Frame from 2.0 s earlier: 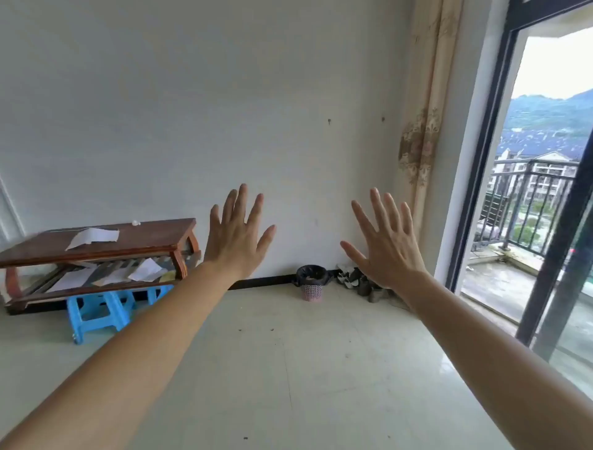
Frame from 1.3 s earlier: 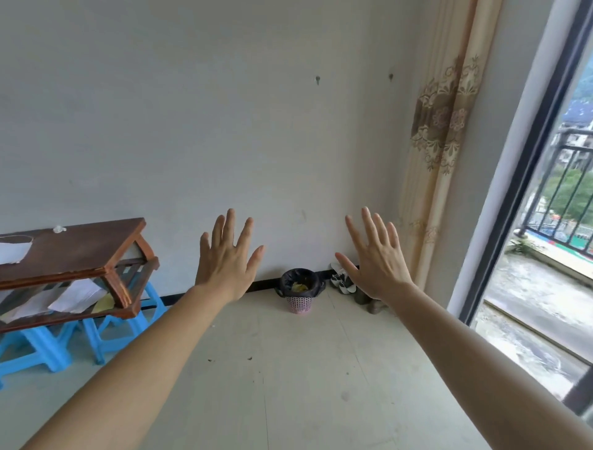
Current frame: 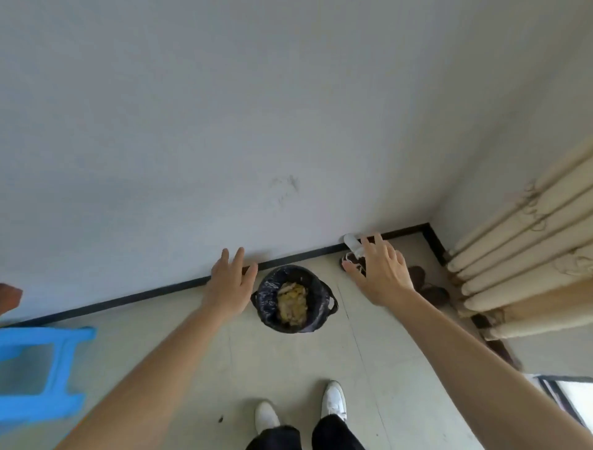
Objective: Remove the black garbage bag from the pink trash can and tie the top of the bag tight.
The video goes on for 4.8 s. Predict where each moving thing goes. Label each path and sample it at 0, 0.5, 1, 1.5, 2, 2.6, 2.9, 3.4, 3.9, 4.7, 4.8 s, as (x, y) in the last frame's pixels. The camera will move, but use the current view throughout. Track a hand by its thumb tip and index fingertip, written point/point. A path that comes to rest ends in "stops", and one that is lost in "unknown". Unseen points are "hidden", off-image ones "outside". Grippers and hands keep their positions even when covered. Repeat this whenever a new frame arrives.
black garbage bag: (293, 300) (293, 300) (291, 298) (298, 292) (292, 277) (260, 275) (192, 298) (192, 328) (190, 337) (215, 324) (215, 321)
left hand: (254, 264)/(240, 247) (255, 292)/(251, 300) (255, 294)/(258, 300) (286, 281)/(288, 284) (266, 267)/(264, 276) (209, 262)/(204, 258) (144, 296)/(140, 301) (158, 334)/(156, 330) (170, 370)/(140, 363) (190, 298)/(188, 298) (185, 293)/(184, 294)
right hand: (346, 259)/(363, 238) (315, 297)/(340, 292) (314, 303)/(314, 309) (316, 302)/(321, 316) (322, 262)/(325, 272) (286, 229)/(293, 233) (242, 257)/(253, 262) (225, 308)/(229, 305) (214, 355)/(242, 326) (213, 312)/(220, 299) (211, 306)/(216, 298)

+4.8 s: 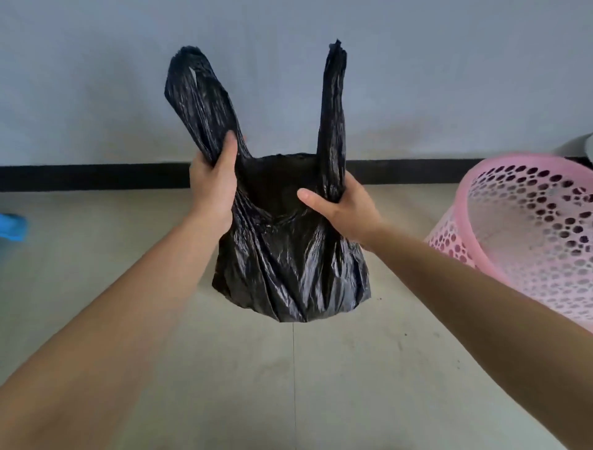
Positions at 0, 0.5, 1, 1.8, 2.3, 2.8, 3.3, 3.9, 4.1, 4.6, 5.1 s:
black garbage bag: (290, 243) (283, 253) (289, 262) (287, 255) (277, 245) (277, 234) (286, 231) (289, 239) (290, 234) (298, 232) (301, 230)
left hand: (235, 137)/(231, 143) (251, 185)/(231, 180) (281, 158)/(256, 195) (274, 149)/(296, 164) (262, 163)/(269, 151) (270, 179)/(278, 173) (245, 148)/(252, 149) (253, 163)/(250, 169) (248, 158)/(259, 155) (226, 168)/(246, 189) (276, 185)/(277, 179)
right hand: (299, 193)/(310, 181) (303, 183)/(309, 200) (297, 211)/(314, 216) (351, 139)/(336, 128) (322, 213)/(304, 203) (310, 175)/(305, 179) (305, 194)/(298, 191) (319, 138)/(298, 169) (334, 151)/(326, 160) (379, 159)/(366, 182) (326, 170)/(327, 175)

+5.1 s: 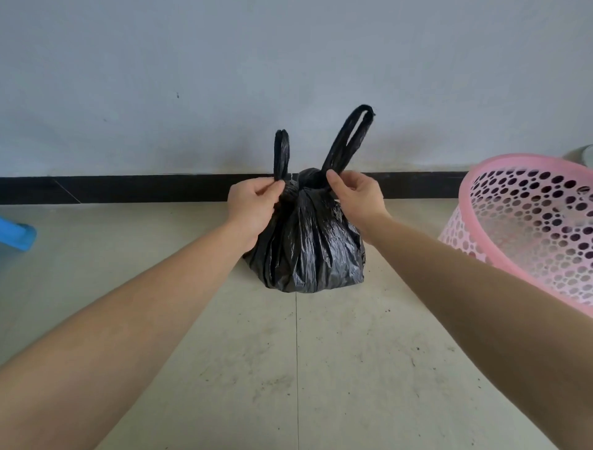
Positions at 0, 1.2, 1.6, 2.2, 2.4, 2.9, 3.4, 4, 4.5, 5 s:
black garbage bag: (306, 234) (303, 228) (306, 231) (311, 248) (311, 247) (307, 249) (304, 256) (305, 245) (298, 248) (290, 243)
left hand: (282, 184)/(283, 180) (245, 157)/(250, 167) (280, 184)/(275, 205) (273, 197)/(277, 207) (270, 196)/(276, 192) (307, 199)/(304, 203) (299, 199)/(299, 205) (280, 161)/(307, 172) (286, 183)/(297, 188) (286, 202)/(284, 202)
right hand: (330, 170)/(331, 178) (338, 173)/(334, 179) (325, 190)/(332, 210) (333, 210)/(335, 220) (328, 202)/(329, 214) (309, 212)/(323, 216) (305, 219)/(304, 223) (345, 147)/(331, 158) (340, 150)/(328, 164) (323, 181)/(335, 196)

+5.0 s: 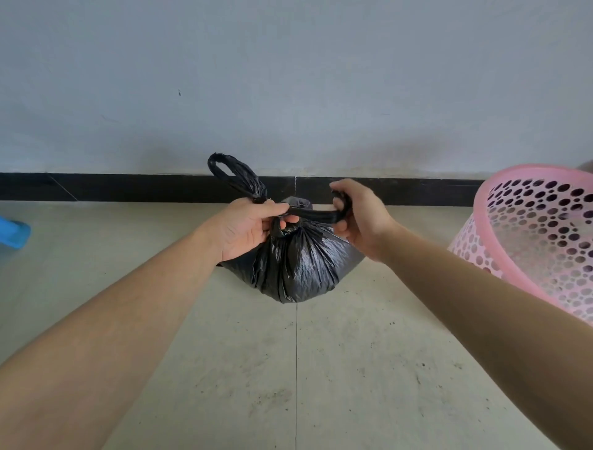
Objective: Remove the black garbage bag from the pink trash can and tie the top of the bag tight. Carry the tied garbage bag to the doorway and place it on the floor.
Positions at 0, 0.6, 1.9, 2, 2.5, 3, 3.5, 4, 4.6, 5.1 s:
black garbage bag: (293, 252) (295, 258) (295, 267) (296, 267) (302, 266) (305, 270) (303, 269) (292, 258) hidden hidden
left hand: (289, 209)/(287, 210) (294, 230)/(279, 212) (280, 220)/(283, 202) (282, 221)/(280, 204) (295, 202)/(294, 204) (274, 229)/(279, 234) (277, 261)/(279, 241) (235, 255)/(247, 237) unknown
right hand: (330, 188)/(342, 204) (309, 242)/(297, 211) (310, 222)/(315, 222) (317, 213)/(321, 202) (319, 206)/(316, 202) (349, 239)/(348, 233) (339, 261)/(355, 229) (337, 243)/(350, 205) unknown

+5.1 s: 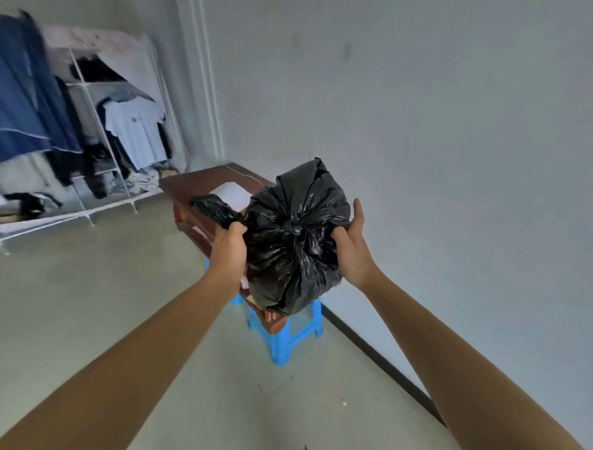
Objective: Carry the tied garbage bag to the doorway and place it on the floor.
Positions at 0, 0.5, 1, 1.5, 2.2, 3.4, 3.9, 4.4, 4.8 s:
black garbage bag: (295, 238) outside outside outside outside outside outside outside outside
left hand: (242, 228)/(243, 225) outside outside outside outside outside outside outside outside
right hand: (333, 228)/(358, 200) outside outside outside outside outside outside outside outside

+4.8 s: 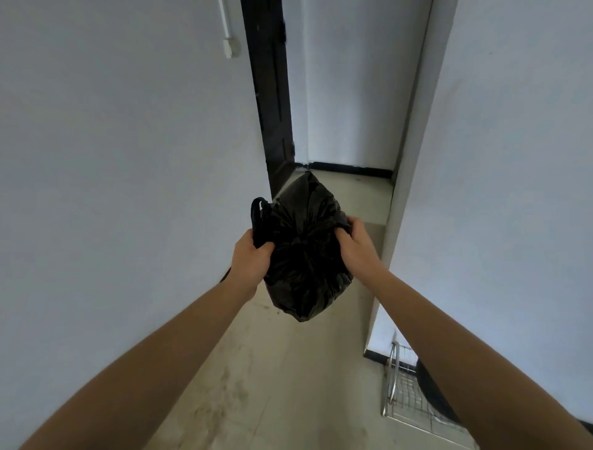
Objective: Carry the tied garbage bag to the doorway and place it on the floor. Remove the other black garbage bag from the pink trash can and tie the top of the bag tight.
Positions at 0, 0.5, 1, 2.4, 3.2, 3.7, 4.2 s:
black garbage bag: (305, 247) (282, 140) (278, 96) (277, 214) (277, 161) hidden hidden
left hand: (274, 244)/(273, 233) (264, 160)/(265, 155) (268, 118)/(267, 114) (268, 217)/(267, 219) (273, 141)/(270, 141) (284, 22)/(279, 12) (324, 43)/(326, 30)
right hand: (336, 226)/(338, 217) (300, 147)/(298, 147) (291, 118)/(290, 107) (286, 218)/(285, 219) (288, 143)/(291, 139) (308, 20)/(314, 8) (346, 49)/(356, 31)

